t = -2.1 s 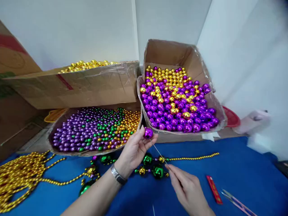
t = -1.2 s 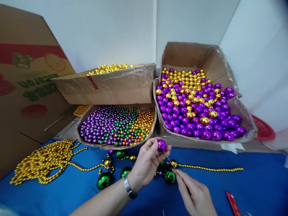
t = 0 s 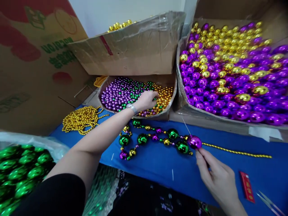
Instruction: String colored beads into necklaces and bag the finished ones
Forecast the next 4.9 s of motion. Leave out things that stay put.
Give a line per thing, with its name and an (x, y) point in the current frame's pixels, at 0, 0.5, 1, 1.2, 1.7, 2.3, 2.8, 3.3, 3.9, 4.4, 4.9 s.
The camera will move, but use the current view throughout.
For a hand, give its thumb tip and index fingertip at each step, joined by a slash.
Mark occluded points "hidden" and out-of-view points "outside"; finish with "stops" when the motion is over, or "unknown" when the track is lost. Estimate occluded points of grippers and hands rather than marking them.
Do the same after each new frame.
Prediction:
large purple bead: (194, 142) (187, 143) (185, 156) (182, 162) (181, 162) (181, 163) (180, 164) hidden hidden (180, 154) (188, 157)
small green bead: hidden (172, 122) (170, 137) (165, 139) (163, 139) (164, 140) (178, 158) hidden hidden (180, 148) (186, 148)
long beading needle: (188, 129) (178, 131) (178, 148) (174, 151) (174, 152) (174, 153) hidden hidden (277, 153) outside (281, 183)
green, purple and gold bead necklace: (155, 138) (155, 138) (155, 138) (155, 138) (155, 138) (155, 138) (155, 138) (155, 138) (161, 136) (159, 132) (183, 139)
left hand: (156, 102)/(160, 100) (173, 121)/(175, 117) (169, 135)/(170, 134) (165, 137)/(165, 135) (163, 137)/(165, 135) (163, 137)/(165, 137) (177, 157)/(180, 158) (186, 165)/(191, 164) (187, 151)/(185, 158) (189, 138)/(188, 145) (200, 122)/(199, 127)
right hand: (198, 157)/(195, 149) (190, 158)/(187, 149) (192, 170)/(186, 162) (191, 175)/(184, 167) (191, 176)/(183, 171) (191, 177)/(183, 170) (183, 170)/(180, 168) (190, 169)/(185, 160) (274, 153)/(267, 154) outside outside

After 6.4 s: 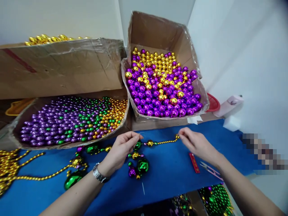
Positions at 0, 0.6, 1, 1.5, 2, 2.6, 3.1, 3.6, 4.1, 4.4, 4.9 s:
large purple bead: (132, 173) (129, 176) (127, 177) (125, 191) hidden hidden (138, 162) hidden hidden hidden hidden
green, purple and gold bead necklace: (135, 155) (130, 169) (130, 168) (126, 176) (111, 168) (118, 159) (109, 153) (105, 153) (108, 153) (106, 154) (105, 155)
left hand: (141, 135)/(143, 139) (154, 153)/(153, 159) (153, 146)/(151, 152) (158, 140)/(158, 147) (155, 153)/(154, 160) (158, 152)/(159, 154) (147, 145)/(151, 143) (142, 154)/(156, 146) (142, 149)/(149, 140) (145, 149)/(149, 140) (142, 155)/(154, 148)
right hand: (181, 137)/(179, 135) (151, 144)/(147, 142) (168, 134)/(165, 142) (162, 92)/(170, 113) unknown

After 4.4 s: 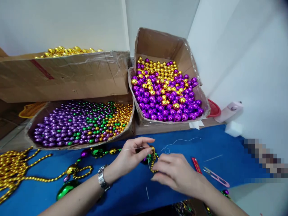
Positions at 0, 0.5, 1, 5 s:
left hand: (152, 149)/(155, 142) (149, 155)/(161, 148) (143, 153)/(147, 150) unknown
right hand: (156, 173)/(155, 171) (149, 157)/(146, 163) (153, 152)/(154, 158) unknown

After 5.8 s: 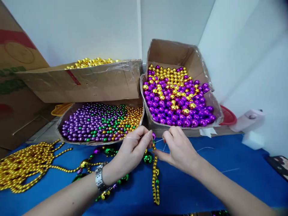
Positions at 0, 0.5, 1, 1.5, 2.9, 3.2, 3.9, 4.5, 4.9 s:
large purple bead: (153, 137) (153, 138) (152, 147) (151, 148) (143, 148) (142, 147) (141, 150) (139, 148) (143, 150)
green, purple and gold bead necklace: (145, 163) (145, 152) (135, 163) (138, 163) (129, 168) stops
left hand: (153, 133)/(152, 144) (146, 125)/(146, 131) (155, 140)/(153, 149) (149, 136)/(147, 145) (136, 147)/(138, 146) (135, 149)/(136, 150) (134, 151)/(137, 159) (130, 151)/(129, 157) (122, 141)/(121, 148)
right hand: (156, 149)/(165, 145) (163, 149)/(161, 151) (160, 148)/(158, 138) (157, 165)/(158, 144) (150, 147)/(148, 150) (145, 147)/(143, 152) (142, 148)/(141, 151) (148, 148)/(146, 152) (157, 141)/(155, 149)

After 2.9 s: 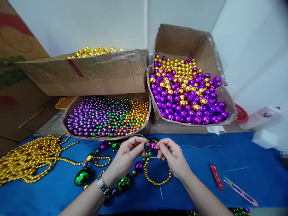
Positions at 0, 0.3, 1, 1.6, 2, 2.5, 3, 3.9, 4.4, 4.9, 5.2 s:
large purple bead: (153, 146) (152, 145) (151, 147) (149, 145) (152, 147) (156, 150) hidden hidden hidden hidden (160, 148)
small green bead: (149, 154) (148, 153) hidden hidden hidden (150, 156) (153, 153) (152, 151) (151, 152) (151, 153) (155, 149)
green, purple and gold bead necklace: (139, 166) (138, 165) (138, 165) (138, 166) (139, 167) (140, 168) (140, 169) (141, 167) (140, 169) (140, 172) (140, 173)
left hand: (145, 144)/(148, 143) (145, 147)/(146, 148) (145, 149)/(148, 157) (139, 148)/(140, 155) (131, 138)/(131, 146) (135, 144)/(131, 152) (143, 142)/(148, 145) (145, 142)/(145, 148) (148, 147)/(146, 153) (146, 144)/(145, 149) (141, 144)/(140, 150)
right hand: (160, 145)/(157, 147) (156, 145)/(154, 150) (152, 145)/(151, 149) (159, 146)/(157, 149) (168, 139)/(166, 146) (168, 150)/(170, 159) (160, 149)/(157, 149) (152, 147)/(148, 147) (147, 151)/(144, 153) (156, 151)/(156, 156) (175, 139)/(172, 146)

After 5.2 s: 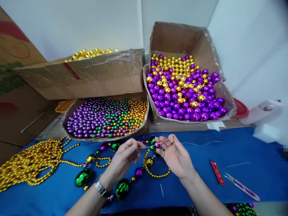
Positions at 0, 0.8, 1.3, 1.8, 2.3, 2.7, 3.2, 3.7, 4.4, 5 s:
large purple bead: (157, 147) (156, 153) hidden hidden hidden (174, 153) (171, 153) (171, 165) (170, 172) (163, 162)
small green bead: (152, 148) (151, 159) (160, 154) (169, 149) (177, 152) (167, 147) (164, 146) (166, 154) (167, 159) (158, 150)
green, purple and gold bead necklace: (138, 172) (139, 172) (143, 173) (167, 158) (151, 145) (165, 159) (156, 161) (150, 169) (147, 173) (149, 167)
pink thread snips: (242, 187) (242, 187) (242, 187) (242, 187) (242, 187) (242, 187) (240, 181) (188, 159) (176, 157) (188, 158)
left hand: (139, 143)/(138, 150) (142, 151)/(139, 160) (154, 147)/(158, 148) (165, 152)/(159, 133) (166, 155)/(173, 149) (167, 151)/(166, 143) (167, 149)/(164, 138) (169, 160)/(171, 145) (171, 166)/(173, 150) (163, 154)/(164, 138)
right hand: (173, 137)/(169, 144) (169, 148)/(172, 157) (157, 150)/(161, 159) (170, 123)/(162, 126) (178, 125)/(171, 129) (191, 122)/(180, 122) (245, 185)/(240, 179) (189, 155)/(182, 156) (175, 157)/(172, 162) (186, 158)/(184, 155)

